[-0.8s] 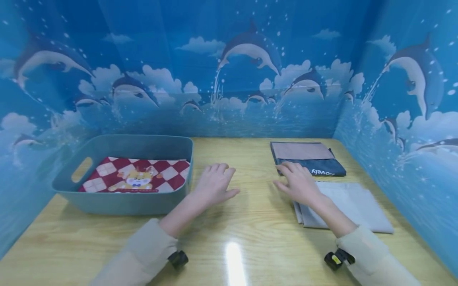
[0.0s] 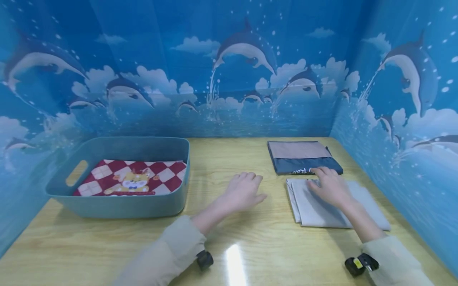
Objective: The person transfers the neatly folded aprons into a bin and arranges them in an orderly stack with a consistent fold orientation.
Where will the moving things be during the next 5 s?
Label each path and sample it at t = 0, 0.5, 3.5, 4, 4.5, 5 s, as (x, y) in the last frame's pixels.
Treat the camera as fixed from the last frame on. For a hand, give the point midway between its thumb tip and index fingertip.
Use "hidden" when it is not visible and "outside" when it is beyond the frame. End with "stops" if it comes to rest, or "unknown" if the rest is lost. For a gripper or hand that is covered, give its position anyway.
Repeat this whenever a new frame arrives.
folded white apron: (331, 207) (331, 207) (337, 203) (335, 202) (324, 197) (313, 188)
left hand: (263, 186) (280, 181) (295, 193) (297, 196) (286, 185) (273, 178)
right hand: (309, 176) (329, 174) unknown

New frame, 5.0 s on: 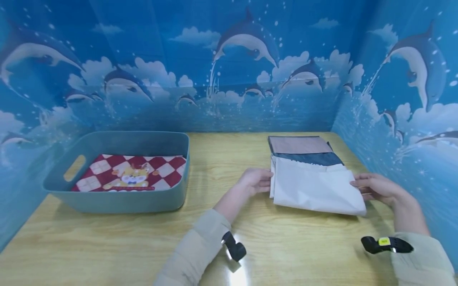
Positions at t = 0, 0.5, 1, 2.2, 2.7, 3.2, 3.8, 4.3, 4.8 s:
folded white apron: (315, 186) (303, 181) (290, 176) (280, 171) (275, 167) (260, 158) (238, 150) (223, 150) (208, 146)
left hand: (274, 174) (261, 169) (250, 166) (239, 158) (231, 154) (212, 143) (189, 132) (176, 133) (160, 129)
right hand: (349, 181) (338, 177) (327, 169) (316, 165) unknown

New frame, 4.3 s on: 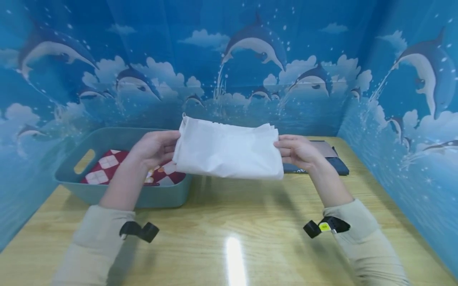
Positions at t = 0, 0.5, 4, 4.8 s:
folded white apron: (228, 150) (214, 145) (124, 152) (134, 171)
left hand: (183, 132) (168, 127) unknown
right hand: (272, 140) (260, 135) (172, 144) (175, 143)

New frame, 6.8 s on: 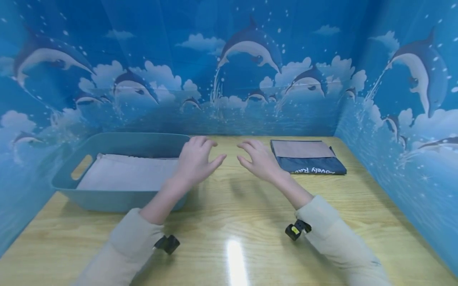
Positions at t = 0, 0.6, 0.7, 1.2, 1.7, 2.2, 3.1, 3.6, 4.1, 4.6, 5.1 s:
folded navy and pink apron: (307, 156) (307, 156) (307, 156) (307, 156) (307, 156) (307, 156) (307, 157) (308, 160) (305, 164) (305, 167) (307, 168)
left hand: (220, 151) (237, 152) (238, 153) (247, 152) (257, 146) (262, 149) (281, 160) (270, 158) (271, 160) (273, 163) (275, 164)
right hand: (237, 151) (266, 151) (269, 152) (287, 154) (309, 151) (323, 151) (337, 160) unknown

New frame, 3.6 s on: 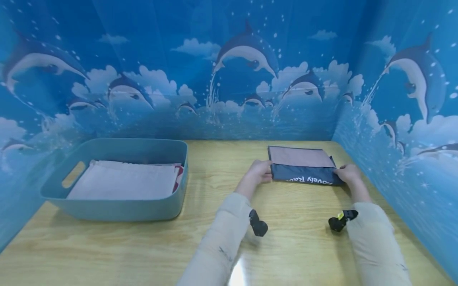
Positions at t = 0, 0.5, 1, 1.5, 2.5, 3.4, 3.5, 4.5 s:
folded navy and pink apron: (305, 166) (303, 169) (302, 172) (304, 174) (302, 171) (286, 165) (284, 165) (272, 164)
left hand: (268, 162) (268, 165) (270, 168) (273, 169) (269, 169) (251, 161) (248, 161) (235, 159)

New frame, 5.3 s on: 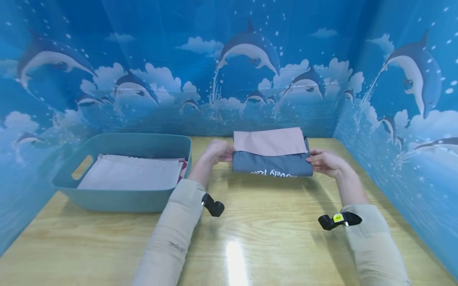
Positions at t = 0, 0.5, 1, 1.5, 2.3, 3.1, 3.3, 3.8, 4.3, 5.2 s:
folded navy and pink apron: (271, 153) (270, 147) (263, 142) (253, 138) (237, 135) (218, 136) (214, 138) (203, 140) (192, 142) (179, 141)
left hand: (234, 151) (231, 140) (224, 132) (213, 129) (196, 128) (177, 130) (173, 130) (162, 130) (151, 130) (137, 128)
right hand: (306, 157) (305, 151) (300, 142) (293, 137) (277, 133) (258, 137) (255, 138) (244, 139) (235, 139) (222, 138)

